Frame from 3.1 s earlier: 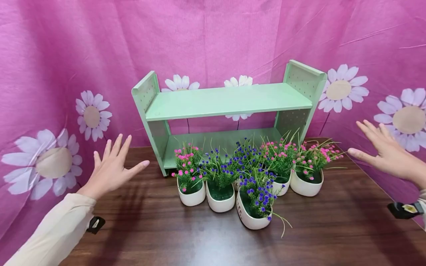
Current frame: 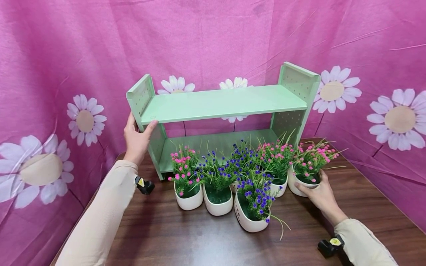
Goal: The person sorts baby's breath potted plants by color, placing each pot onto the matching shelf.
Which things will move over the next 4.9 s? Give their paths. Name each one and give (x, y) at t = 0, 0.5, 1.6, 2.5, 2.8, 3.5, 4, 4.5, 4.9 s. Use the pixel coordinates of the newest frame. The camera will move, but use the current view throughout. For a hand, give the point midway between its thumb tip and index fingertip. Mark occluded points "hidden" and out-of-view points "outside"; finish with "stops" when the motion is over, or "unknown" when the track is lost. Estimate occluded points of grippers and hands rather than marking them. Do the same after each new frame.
pink flowering plant in white pot: (308, 171) (309, 171) (325, 133) (249, 72) (216, 67) (181, 70) (180, 78) stops
right hand: (314, 176) (315, 177) (319, 139) (241, 79) (218, 73) (184, 76) (184, 83) (182, 86) (187, 88)

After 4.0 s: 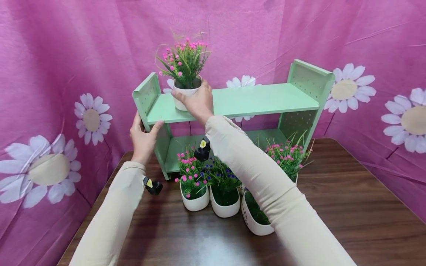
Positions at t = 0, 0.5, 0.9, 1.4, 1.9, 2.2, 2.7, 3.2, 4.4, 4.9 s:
pink flowering plant in white pot: (288, 163) (288, 163) (288, 163) (288, 163) (288, 163) (288, 163) (288, 163) (288, 163) (289, 173) (298, 174)
right hand: (192, 82) (190, 85) (194, 87) (207, 90) (248, 99) (281, 114) (323, 143) (313, 174) (296, 179) (310, 179)

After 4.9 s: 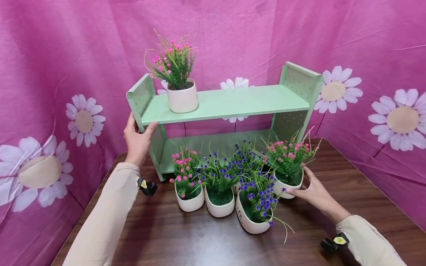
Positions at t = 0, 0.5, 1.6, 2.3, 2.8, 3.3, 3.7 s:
pink flowering plant in white pot: (288, 170) (299, 164) (310, 131) (276, 86) (248, 76) (231, 74) (223, 76)
right hand: (302, 177) (310, 172) (317, 140) (281, 98) (257, 86) (242, 81) (234, 82)

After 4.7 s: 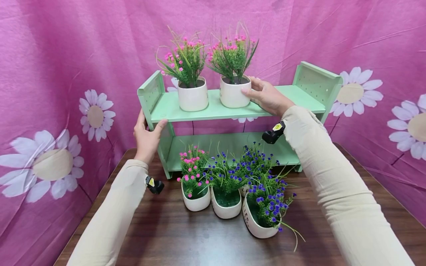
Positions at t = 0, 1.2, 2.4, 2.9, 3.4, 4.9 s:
right hand: (248, 82) (253, 84) (237, 169) (216, 212) (208, 210) (199, 195)

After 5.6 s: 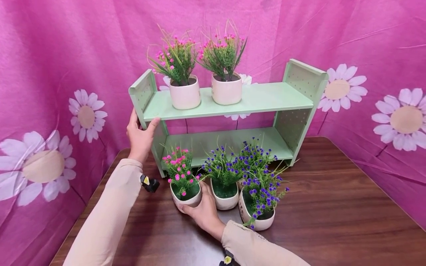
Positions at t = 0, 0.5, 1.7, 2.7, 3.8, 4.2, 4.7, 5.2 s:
pink flowering plant in white pot: (184, 184) (185, 183) (208, 152) (252, 114) (278, 85) (282, 68) (277, 67) (277, 67)
right hand: (193, 195) (194, 193) (213, 165) (256, 125) (278, 97) (286, 78) (282, 75) (281, 75)

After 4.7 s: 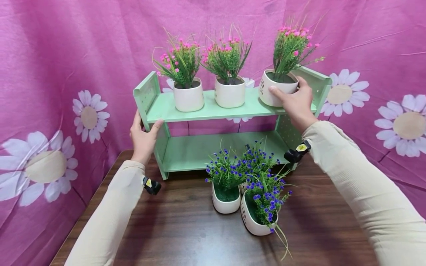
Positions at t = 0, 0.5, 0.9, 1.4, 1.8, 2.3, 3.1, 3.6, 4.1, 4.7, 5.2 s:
right hand: (286, 78) (285, 79) (281, 80) (282, 80) (282, 83) (293, 85) (298, 117) (292, 170) (298, 198) (284, 217) (273, 220)

